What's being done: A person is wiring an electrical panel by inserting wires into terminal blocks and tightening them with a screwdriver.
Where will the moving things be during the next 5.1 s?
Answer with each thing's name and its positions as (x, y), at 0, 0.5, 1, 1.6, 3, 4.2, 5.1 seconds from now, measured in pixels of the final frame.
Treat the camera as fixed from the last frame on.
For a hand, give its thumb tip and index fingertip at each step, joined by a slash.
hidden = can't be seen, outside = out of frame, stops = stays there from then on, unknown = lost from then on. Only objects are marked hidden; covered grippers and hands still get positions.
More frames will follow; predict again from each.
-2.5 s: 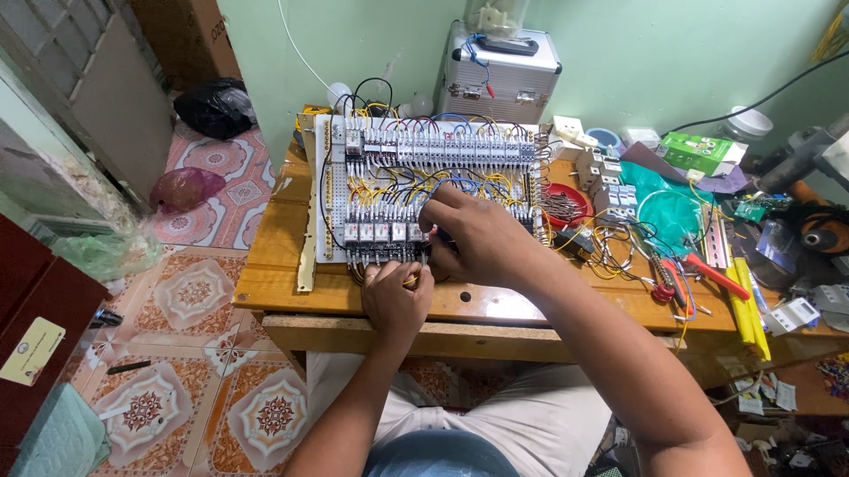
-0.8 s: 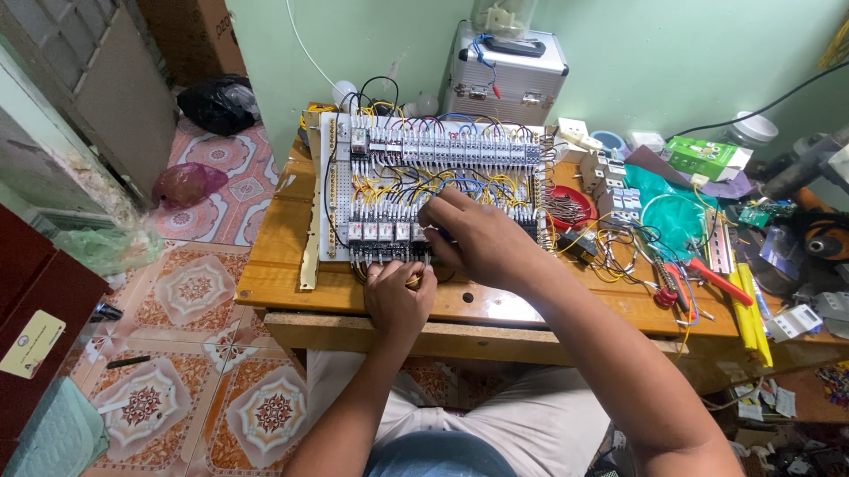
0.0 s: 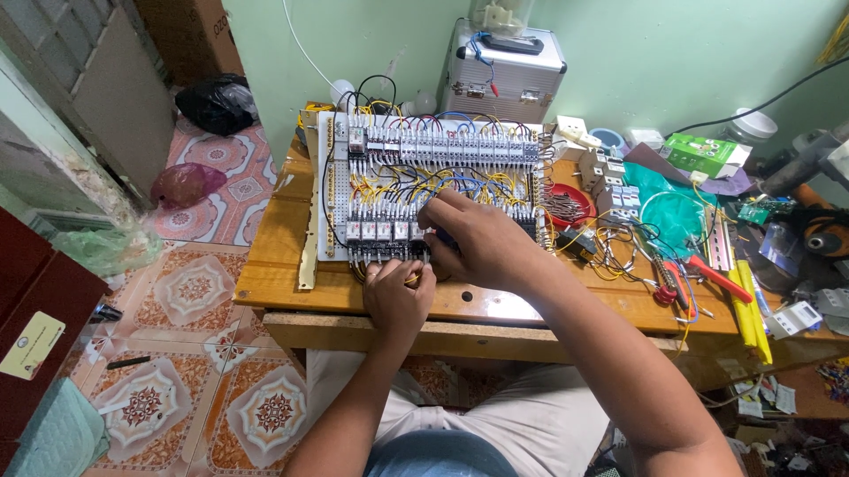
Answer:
orange and blue screwdriver: (442, 237) (437, 236) hidden hidden hidden hidden (645, 281)
short yellow jumper wire: (411, 278) (413, 275) (413, 277) (413, 277) (418, 281) (415, 295) (422, 285)
right hand: (429, 241)/(431, 230) (428, 245)/(436, 221) (428, 241)/(434, 223) (429, 237)/(437, 221) (431, 246)/(433, 235) (439, 239)/(452, 230) (636, 284)/(637, 282)

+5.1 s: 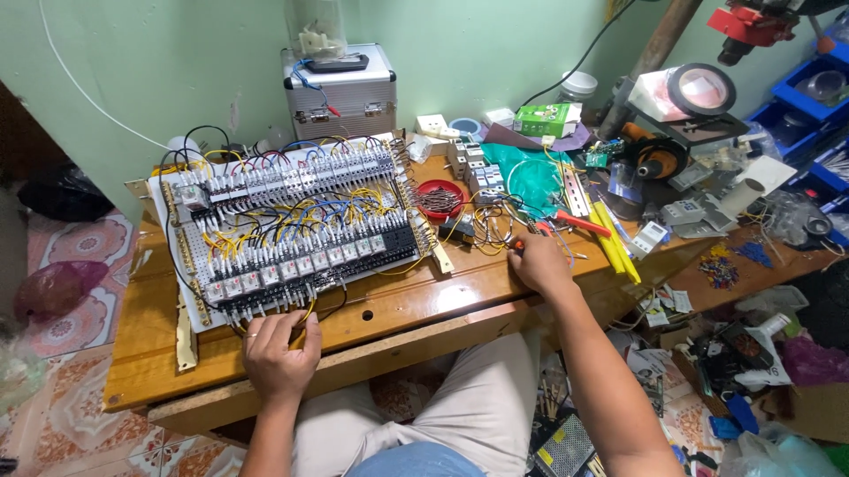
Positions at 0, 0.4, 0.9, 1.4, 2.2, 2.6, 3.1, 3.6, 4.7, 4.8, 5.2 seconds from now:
orange and blue screwdriver: (519, 246) (518, 244) (508, 234) (422, 305) (326, 342) (286, 302) (253, 299) hidden hidden (216, 311) (217, 313)
short yellow jumper wire: (305, 322) (303, 322) (302, 316) (291, 352) (290, 324) (292, 322) (292, 322) hidden (297, 321) stops
short black jumper wire: hidden hidden (498, 219) (364, 281) (281, 347) (288, 345) stops
left hand: (310, 316)/(303, 315) (306, 317)/(302, 318) (305, 321)/(299, 319) (308, 328)/(312, 312) (260, 324)/(249, 323) (264, 327)/(261, 326) (268, 334)/(266, 334) (257, 329)/(264, 338) (265, 329)/(267, 333) stops
right hand: (512, 252)/(513, 250) (512, 247)/(509, 249) (498, 233)/(499, 235) (402, 299)/(396, 294) (322, 356)/(303, 338) (278, 321)/(278, 295) (248, 309)/(247, 299) (212, 343)/(220, 319) (203, 317)/(203, 301) (220, 323)/(196, 305) (212, 316)/(197, 307)

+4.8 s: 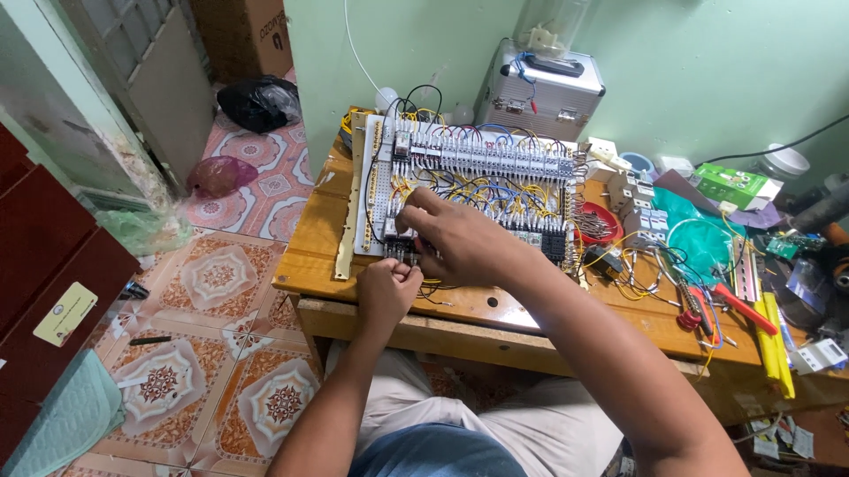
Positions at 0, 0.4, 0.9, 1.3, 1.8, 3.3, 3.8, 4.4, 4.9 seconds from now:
right hand: (418, 254)/(407, 231) (416, 245)/(408, 233) (413, 244)/(412, 231) (406, 254)/(408, 244) (414, 252)/(413, 244) (420, 249)/(419, 238) (427, 257)/(420, 240) (427, 253)/(417, 239) (429, 250)/(421, 251)

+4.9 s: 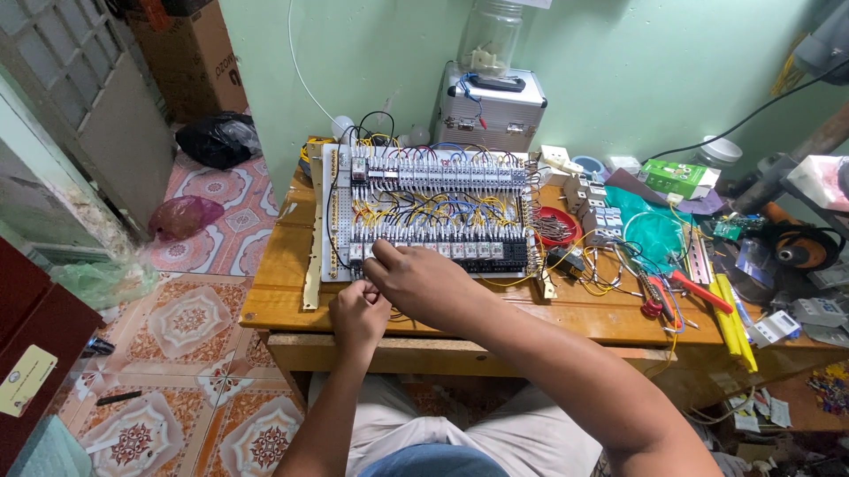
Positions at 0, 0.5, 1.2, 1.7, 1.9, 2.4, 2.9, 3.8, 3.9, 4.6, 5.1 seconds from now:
orange and blue screwdriver: hidden (417, 279) (469, 320) (451, 286) (450, 285) (456, 284) (468, 261) hidden hidden (422, 261) (423, 256)
short black jumper wire: (398, 318) (409, 312) (426, 303) (412, 299) (410, 301) (410, 301) (403, 303) stops
left hand: (379, 293)/(383, 298) (383, 296)/(382, 296) (406, 307)/(406, 299) (420, 296)/(418, 291) (417, 298)/(417, 294) (414, 289)/(414, 289) stops
right hand: (392, 272)/(385, 275) (404, 282)/(404, 267) (442, 323)/(442, 302) (425, 284)/(429, 288) (421, 283)/(428, 289) (438, 278)/(432, 284) (457, 268)/(459, 253) (413, 250)/(437, 243) (407, 251)/(436, 245) (426, 267)/(416, 250) (421, 264)/(418, 247)

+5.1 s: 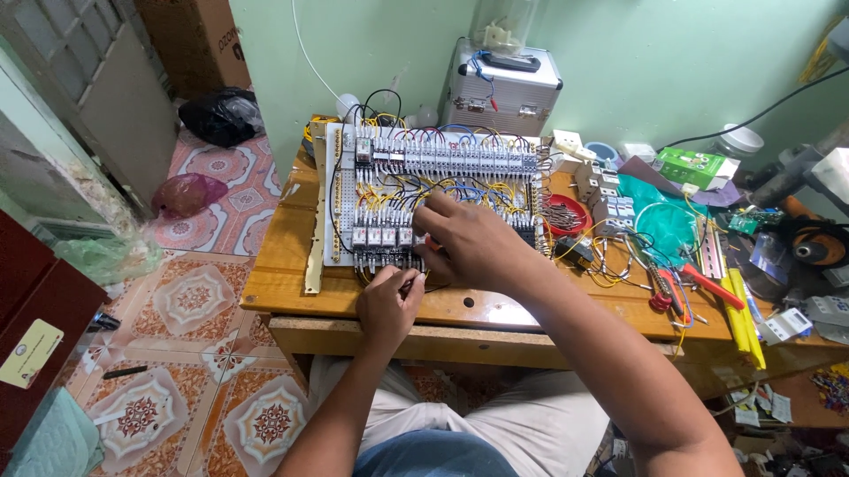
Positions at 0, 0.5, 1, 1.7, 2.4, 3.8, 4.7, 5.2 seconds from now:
orange and blue screwdriver: (427, 241) (434, 240) hidden hidden hidden (572, 271) hidden hidden
yellow wire with white ferrules: hidden hidden hidden hidden hidden (645, 268) (614, 277) (600, 276)
right hand: (426, 249)/(422, 231) (423, 244)/(420, 225) (425, 246)/(421, 227) (427, 248)/(420, 231) (427, 243)/(430, 226) (555, 275)/(569, 245) (606, 290)/(606, 291) (599, 290)/(607, 298)

